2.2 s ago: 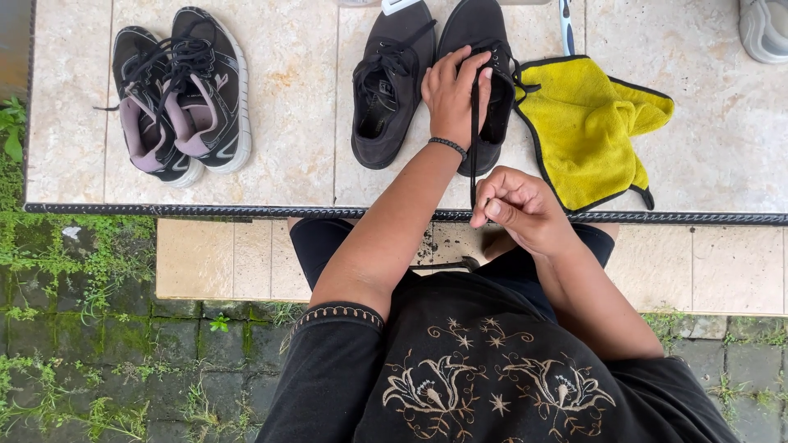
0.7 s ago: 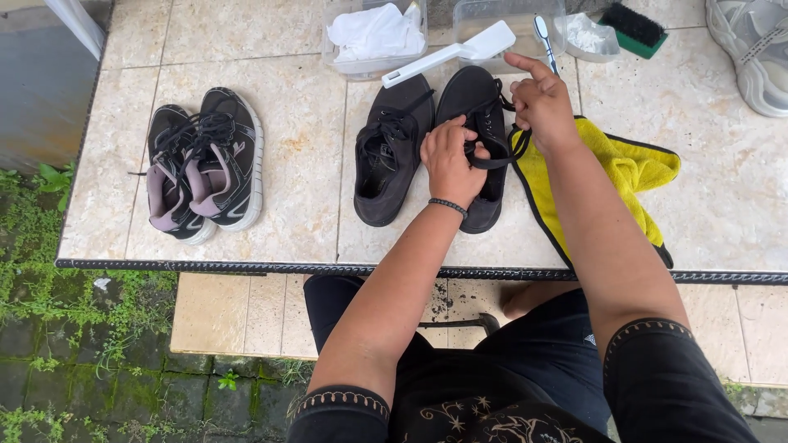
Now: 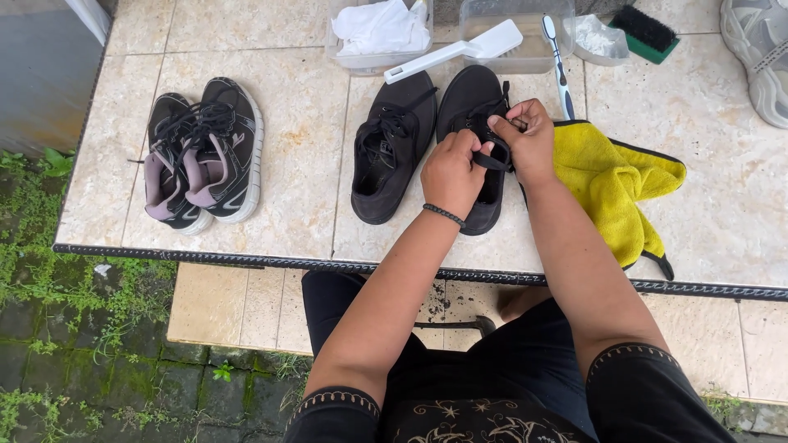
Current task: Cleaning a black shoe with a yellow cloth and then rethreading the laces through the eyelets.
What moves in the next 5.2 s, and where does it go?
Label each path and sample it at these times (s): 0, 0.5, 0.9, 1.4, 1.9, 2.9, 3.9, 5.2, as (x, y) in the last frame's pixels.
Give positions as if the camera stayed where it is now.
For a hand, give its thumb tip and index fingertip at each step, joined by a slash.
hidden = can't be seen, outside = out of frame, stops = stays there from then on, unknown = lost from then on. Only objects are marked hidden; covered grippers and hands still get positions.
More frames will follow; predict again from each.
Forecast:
black shoelace: (496, 153) (490, 165) (494, 175) (494, 172) (507, 189) (516, 184) (500, 199) (498, 179)
left hand: (492, 146)/(475, 153) (489, 169)/(474, 175) (498, 176)/(484, 176) (497, 170)/(484, 181) (508, 199)/(504, 195) (528, 232)/(529, 215) (487, 194)/(465, 170) (474, 189)/(478, 193)
right hand: (491, 116)/(510, 118) (489, 120)/(506, 119) (490, 121)/(507, 119) (496, 125)/(508, 92) (496, 122)/(500, 107) (495, 124)/(502, 107) (495, 124)/(501, 109) (488, 122)/(499, 115)

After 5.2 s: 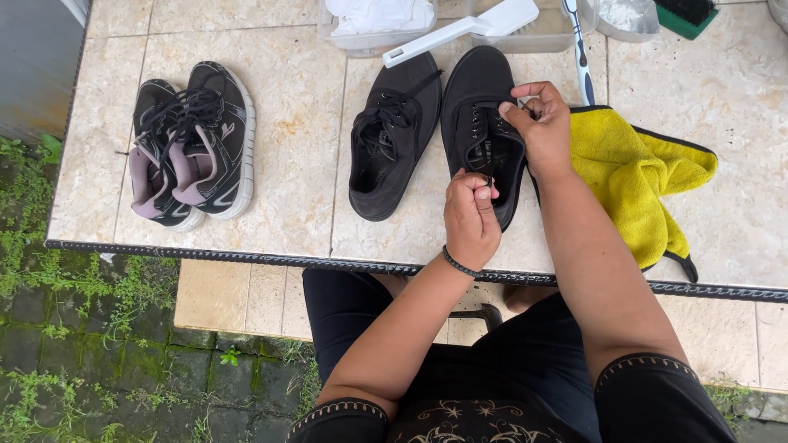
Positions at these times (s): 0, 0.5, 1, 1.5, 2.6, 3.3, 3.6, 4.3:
black canvas shoe: (484, 138) (481, 136) (488, 138) (490, 137) (504, 139) (511, 136) (506, 125) (498, 134)
black shoelace: (512, 172) (509, 174) (513, 181) (517, 176) (526, 155) (523, 133) (540, 128) (563, 163)
left hand: (483, 188)/(489, 191) (500, 179)/(495, 175) (486, 179)/(489, 174) (502, 202)/(502, 189) (503, 141)/(507, 106) (538, 62)/(548, 40) (576, 165)/(589, 153) (531, 250)/(547, 244)
right hand: (503, 104)/(515, 96) (509, 106)/(515, 94) (509, 108)/(515, 96) (510, 108)/(516, 98) (533, 113)/(522, 86) (496, 138)/(496, 111) (505, 126)/(504, 118) (584, 84)/(575, 75)

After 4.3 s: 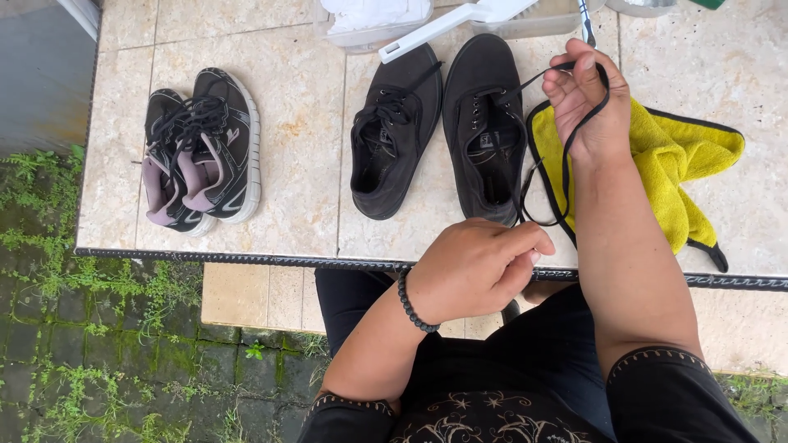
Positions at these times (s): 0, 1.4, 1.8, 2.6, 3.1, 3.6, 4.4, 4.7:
black shoelace: (563, 154) (567, 130) (579, 73) (513, 105) (515, 108) (550, 87) (601, 75) (606, 82)
left hand: (525, 254)/(540, 248) (523, 100)/(519, 70) (502, 96)/(508, 87) (510, 102)/(503, 82) (518, 115)/(502, 65) (515, 111)/(511, 86) (466, 101)/(473, 97) (451, 101)/(456, 92)
right hand: (588, 60)/(579, 49) (556, 79)/(543, 66) (619, 52)/(586, 38) (533, 93)/(511, 101) (509, 108)/(513, 104) (592, 68)/(579, 67) (787, 38)/(776, 18) outside

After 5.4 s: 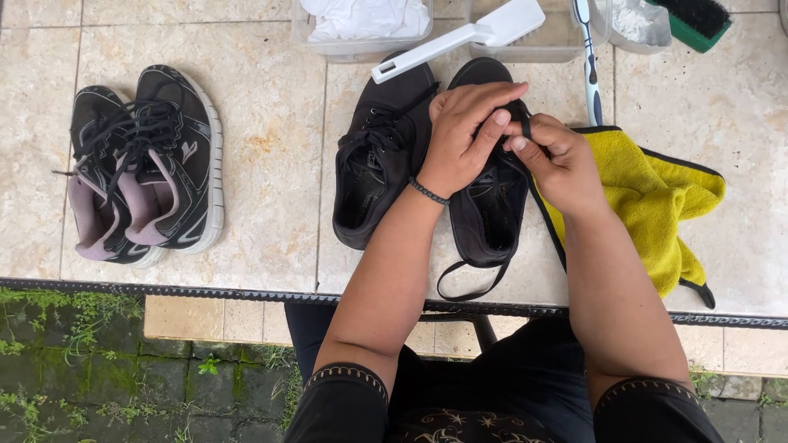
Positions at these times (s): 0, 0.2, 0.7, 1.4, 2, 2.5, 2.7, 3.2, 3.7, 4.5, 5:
black shoelace: (522, 122) (521, 132) (507, 130) (509, 123) (503, 129) (493, 135) (488, 132) (484, 136) (484, 139) (488, 135) (490, 135)
left hand: (510, 114)/(528, 82) (514, 121)/(530, 120) (516, 127)/(518, 102) (485, 161)/(480, 109) (476, 155)/(466, 145) (463, 140)/(458, 119) (463, 138)/(460, 118) (462, 137)/(461, 118) (457, 130)/(463, 116) (465, 139)/(468, 115) (459, 144)/(464, 115)
right hand: (514, 141)/(503, 131) (520, 142)/(502, 141) (517, 127)/(510, 114) (529, 120)/(535, 115) (515, 124)/(516, 130) (494, 145)/(509, 140) (496, 136)/(513, 136) (489, 142)/(505, 143) (481, 145)/(492, 145) (499, 145)/(481, 138) (492, 157)/(492, 113)

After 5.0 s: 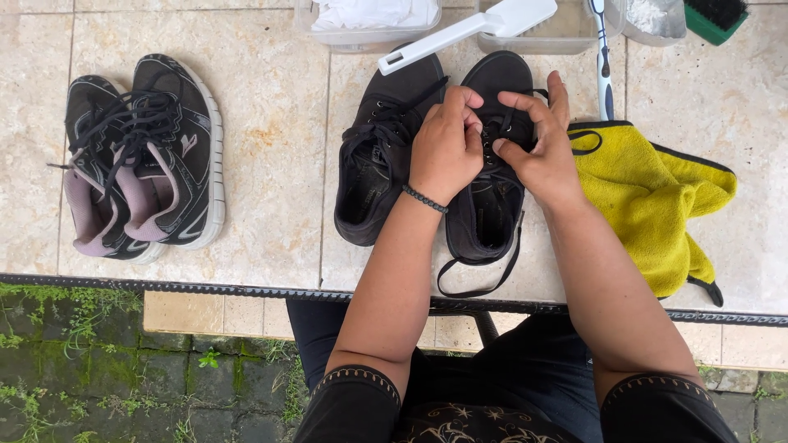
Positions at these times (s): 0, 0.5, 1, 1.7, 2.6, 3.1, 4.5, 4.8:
black shoelace: (501, 126) (503, 122) (501, 122) (516, 115) (503, 119) (508, 128) (497, 134) (497, 133)
left hand: (468, 134)/(475, 104) (472, 124)/(477, 95) (488, 109)/(489, 98) (503, 134)/(506, 108) (488, 130)/(494, 108) (486, 114)/(487, 110) (465, 99)/(465, 96) (462, 101)/(462, 97)
right hand: (502, 148)/(503, 102) (520, 131)/(522, 117) (500, 136)/(498, 107) (523, 119)/(530, 115) (526, 119)/(523, 112) (532, 130)/(536, 106) (537, 113)/(534, 124) (542, 112)/(540, 119)

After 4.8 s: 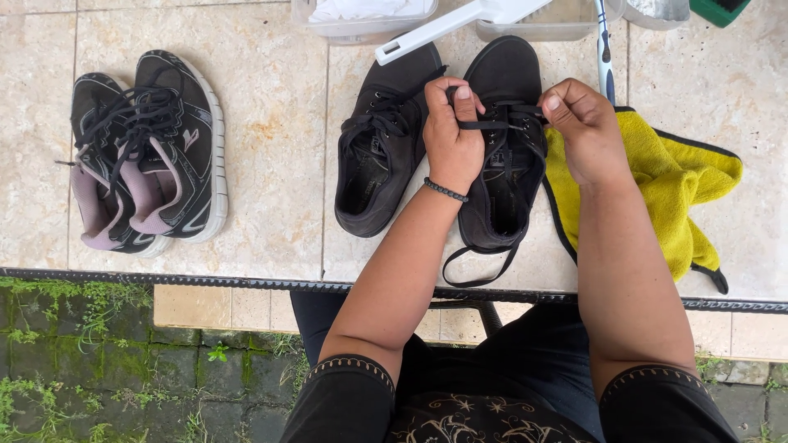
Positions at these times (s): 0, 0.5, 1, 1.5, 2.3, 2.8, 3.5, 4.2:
left hand: (463, 90)/(463, 87) (436, 91)/(436, 86) (465, 118)/(490, 96) (480, 111)/(486, 105) (463, 94)/(465, 86) (460, 96)/(460, 87) (485, 128)/(490, 117) (482, 110)/(489, 90)
right hand: (546, 101)/(544, 108) (546, 96)/(553, 96) (529, 134)/(530, 113) (530, 127)/(540, 130) (542, 140)/(555, 124) (534, 124)/(549, 111) (528, 124)/(541, 108) (534, 125)/(531, 110)

